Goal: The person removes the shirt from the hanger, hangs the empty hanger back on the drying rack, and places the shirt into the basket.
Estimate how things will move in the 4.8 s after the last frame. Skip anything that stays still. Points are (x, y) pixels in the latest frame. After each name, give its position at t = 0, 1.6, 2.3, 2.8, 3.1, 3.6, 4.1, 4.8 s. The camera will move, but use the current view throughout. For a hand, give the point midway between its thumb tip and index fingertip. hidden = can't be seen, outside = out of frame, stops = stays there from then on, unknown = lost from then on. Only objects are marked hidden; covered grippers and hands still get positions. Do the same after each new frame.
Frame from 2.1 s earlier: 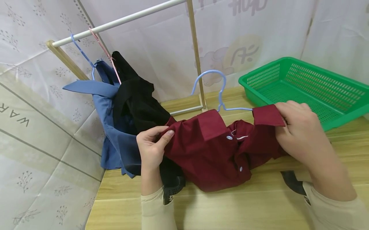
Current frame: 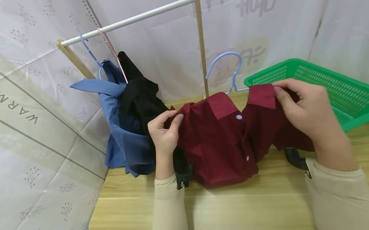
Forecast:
light blue wire hanger: (233, 102) (237, 106) (260, 95) (265, 91) (263, 94) (261, 97) (264, 98) (261, 100)
right hand: (280, 88) (279, 94) (305, 84) (307, 83) (305, 86) (297, 87) (296, 88) (291, 93)

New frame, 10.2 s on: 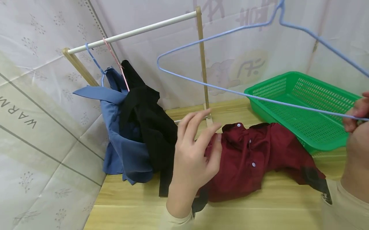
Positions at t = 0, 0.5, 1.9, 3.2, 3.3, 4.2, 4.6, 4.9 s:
dark red button-up shirt: (251, 160) (245, 159) (241, 161) (241, 163) (241, 163) (240, 160) (236, 158) (234, 156)
light blue wire hanger: (271, 51) (199, 45) (181, 61) (172, 68) stops
left hand: (228, 132) (235, 160) (234, 165) (233, 162) (232, 163) (228, 166) (228, 151) (231, 145)
right hand: outside (268, 43) (228, 61) (231, 104) (237, 116) (261, 146) (248, 151) (237, 156)

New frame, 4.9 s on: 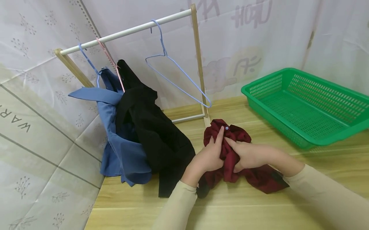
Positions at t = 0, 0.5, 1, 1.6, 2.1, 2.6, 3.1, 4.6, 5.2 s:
dark red button-up shirt: (232, 155) (232, 154) (242, 106) (324, 53) (306, 85) (299, 102) (298, 109) stops
left hand: (229, 143) (229, 144) (247, 108) (321, 82) (311, 95) (297, 99) (287, 108) (265, 120) (234, 123)
right hand: (235, 154) (234, 154) (251, 119) (315, 80) (304, 102) (293, 104) (282, 115) (261, 118) (244, 117)

